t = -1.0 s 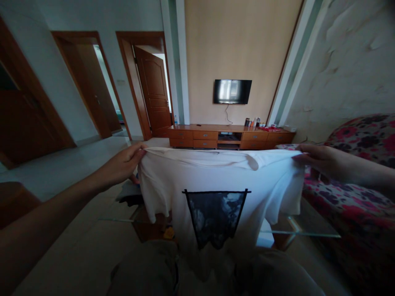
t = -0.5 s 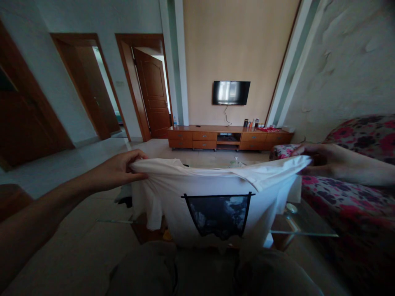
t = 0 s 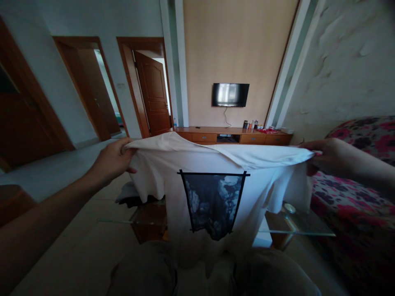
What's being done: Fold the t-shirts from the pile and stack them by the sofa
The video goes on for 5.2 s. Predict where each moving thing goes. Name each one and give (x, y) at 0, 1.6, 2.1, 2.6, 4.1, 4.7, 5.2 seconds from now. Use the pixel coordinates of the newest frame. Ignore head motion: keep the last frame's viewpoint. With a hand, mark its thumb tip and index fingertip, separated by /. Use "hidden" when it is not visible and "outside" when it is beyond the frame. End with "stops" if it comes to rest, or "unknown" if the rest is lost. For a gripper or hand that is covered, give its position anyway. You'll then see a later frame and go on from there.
white t-shirt with dark print: (213, 201) (234, 189) (229, 187) (228, 193) (226, 191) (227, 195) (228, 197)
left hand: (140, 148)/(140, 147) (178, 148)/(180, 145) (198, 152)/(198, 153) (202, 162)/(198, 164) (210, 168)/(210, 168) (205, 178)/(206, 176) (195, 179)/(193, 180)
right hand: (306, 162)/(294, 159) (290, 148)/(285, 148) (257, 152)/(257, 157) (246, 162)/(248, 166) (235, 168)/(237, 167) (237, 180)/(241, 177) (238, 180)/(242, 177)

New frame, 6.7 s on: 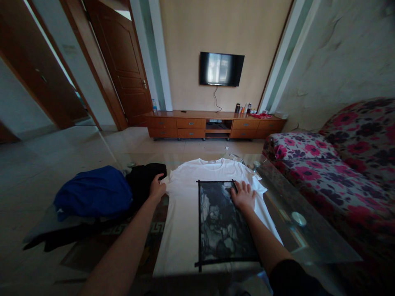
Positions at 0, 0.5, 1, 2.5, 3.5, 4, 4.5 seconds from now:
left hand: (167, 186)/(165, 175) (165, 179)/(164, 177) (165, 180)/(166, 173) (187, 195)/(187, 184) (169, 204)/(173, 202) (187, 191)/(186, 184) (186, 197)/(186, 186)
right hand: (233, 189)/(238, 182) (233, 189)/(238, 183) (233, 189)/(238, 183) (233, 189)/(238, 183) (233, 189)/(238, 183) (250, 182)/(255, 181) unknown

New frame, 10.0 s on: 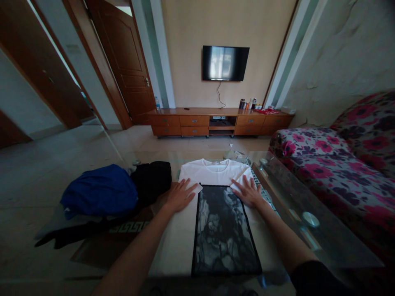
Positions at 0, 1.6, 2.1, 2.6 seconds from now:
white t-shirt with dark print: (217, 219) (217, 219) (221, 230) (220, 237)
left hand: (194, 193)/(196, 183) (168, 210)/(172, 204) outside outside
right hand: (234, 191)/(234, 180) (260, 201)/(263, 196) outside outside

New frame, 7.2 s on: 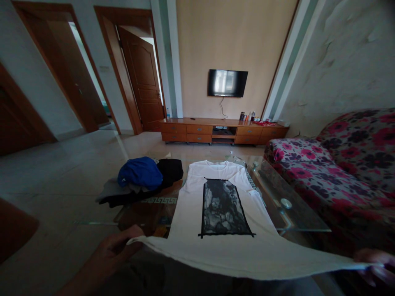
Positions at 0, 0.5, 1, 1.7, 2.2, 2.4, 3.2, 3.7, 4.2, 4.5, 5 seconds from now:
white t-shirt with dark print: (221, 212) (222, 208) (223, 204) (220, 196) (221, 197) (221, 197) (221, 195) (220, 188) stops

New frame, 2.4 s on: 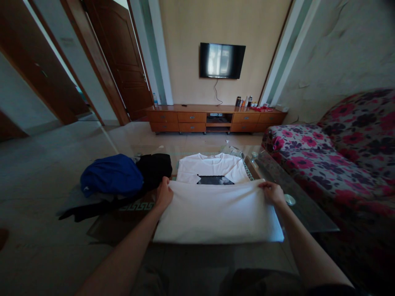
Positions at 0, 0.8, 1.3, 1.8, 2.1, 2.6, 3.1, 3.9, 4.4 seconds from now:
white t-shirt with dark print: (216, 201) (216, 200) (215, 191) stops
left hand: (169, 189)/(172, 183) (178, 190)/(178, 181) (187, 193)/(187, 185) (204, 212)/(204, 196) (209, 220)/(210, 203) (208, 221)/(209, 202) (179, 192)/(178, 184) (213, 221)/(212, 201) (203, 201)/(203, 190)
right hand: (266, 188)/(261, 186) (253, 190)/(256, 180) (240, 190)/(244, 182) (225, 203)/(228, 190) unknown

